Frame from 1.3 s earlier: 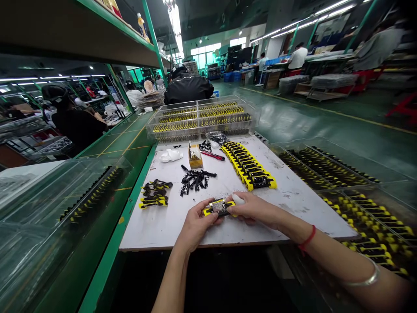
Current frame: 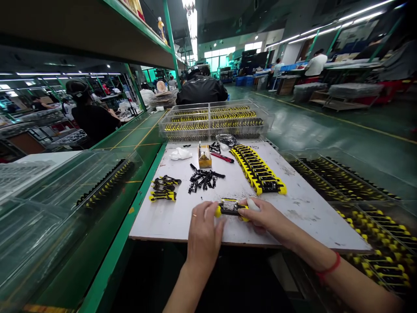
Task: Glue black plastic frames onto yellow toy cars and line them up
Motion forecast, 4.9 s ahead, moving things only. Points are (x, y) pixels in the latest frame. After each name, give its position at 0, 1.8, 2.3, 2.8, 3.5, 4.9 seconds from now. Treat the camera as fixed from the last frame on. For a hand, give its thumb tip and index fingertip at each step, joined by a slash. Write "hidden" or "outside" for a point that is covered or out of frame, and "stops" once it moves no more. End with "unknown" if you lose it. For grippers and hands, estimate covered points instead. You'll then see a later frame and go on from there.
yellow and black toy car body: (231, 208) hidden hidden (215, 198) stops
small white glue bottle: (253, 205) hidden hidden hidden (234, 183) (232, 185)

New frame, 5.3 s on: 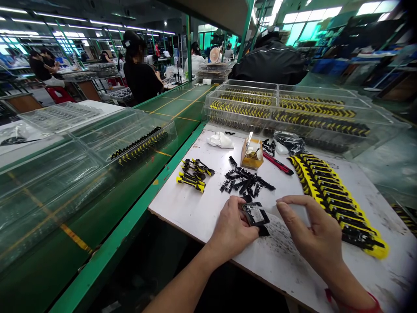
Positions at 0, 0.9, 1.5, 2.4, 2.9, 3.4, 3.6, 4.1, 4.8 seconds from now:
small white glue bottle: (298, 214) (313, 221) (309, 221) (316, 214) (295, 155) (326, 159) (330, 191) (301, 195) (307, 202)
thin metal pick: hidden hidden hidden hidden hidden (291, 152) (278, 187) (261, 196) (270, 208)
right hand: (280, 205)/(280, 204) (292, 211)/(291, 212) (288, 212)/(288, 214) (302, 206)/(300, 207) (273, 155)/(276, 156) (297, 149)/(298, 148) (294, 177)/(295, 176) (274, 187)/(276, 186) (278, 197)/(277, 195)

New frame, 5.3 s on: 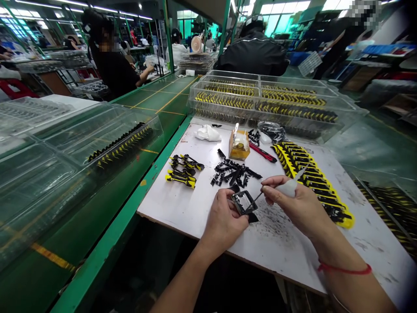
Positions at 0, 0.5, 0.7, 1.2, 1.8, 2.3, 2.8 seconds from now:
yellow and black toy car body: (244, 203) (246, 203) (248, 204) (248, 204) (292, 236) (306, 247) (300, 241)
small white glue bottle: (289, 188) (290, 150) (290, 133) (263, 163) (312, 226) (314, 238) (316, 248)
thin metal pick: (255, 200) (265, 151) (269, 128) hidden hidden hidden hidden
left hand: (249, 217)/(235, 195) (246, 218)/(236, 196) (246, 218)/(236, 196) (241, 220)/(237, 196) (250, 226)/(281, 215) (268, 244)/(272, 226) (266, 240)/(270, 229)

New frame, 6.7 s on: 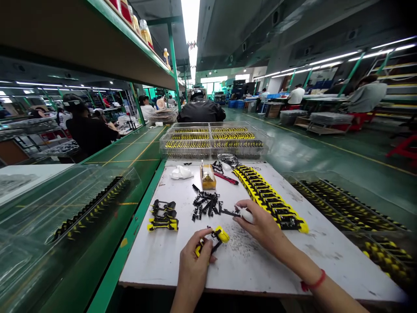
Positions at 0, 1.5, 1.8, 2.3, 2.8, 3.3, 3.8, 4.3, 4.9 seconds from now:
small white glue bottle: (246, 215) (265, 270) (256, 262) (248, 254) (246, 242) (244, 247) (244, 244) (245, 246) (252, 246)
yellow and black toy car body: (212, 242) (229, 242) (230, 242) (227, 240) (230, 245) stops
small black plastic frame piece: (229, 211) (241, 253) (234, 249) (232, 242) (232, 248) stops
left hand: (211, 238)/(210, 229) (235, 254)/(223, 228) (233, 257)/(224, 228) (232, 250)/(222, 226) (225, 239)/(227, 228) (228, 242)/(229, 229) (228, 241)/(232, 230) (229, 240)/(233, 230) (231, 245)/(229, 230)
right hand: (238, 215)/(236, 208) (254, 253)/(248, 251) (248, 250)/(241, 248) (249, 244)/(239, 245) (244, 246)/(239, 244) (246, 250)/(242, 247) stops

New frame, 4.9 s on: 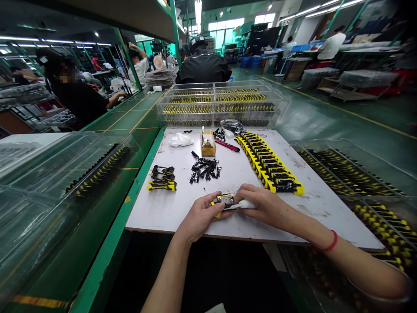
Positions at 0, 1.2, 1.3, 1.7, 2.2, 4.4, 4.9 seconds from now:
small white glue bottle: (246, 204) (248, 201) (256, 195) (252, 198) (251, 198) hidden (246, 197)
right hand: (240, 206)/(236, 205) (240, 202)/(239, 200) (242, 197)/(242, 192) (236, 202)/(234, 202) (235, 205)/(236, 203) unknown

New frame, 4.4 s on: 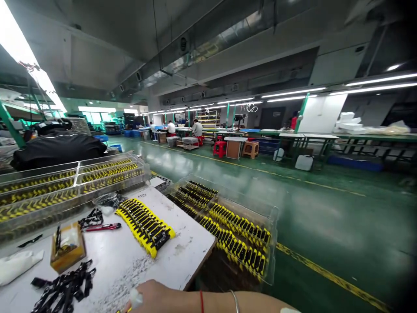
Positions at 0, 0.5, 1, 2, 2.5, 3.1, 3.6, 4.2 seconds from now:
small white glue bottle: hidden (112, 296) (96, 294) (82, 289) (84, 268) (90, 287) (87, 292) (87, 290)

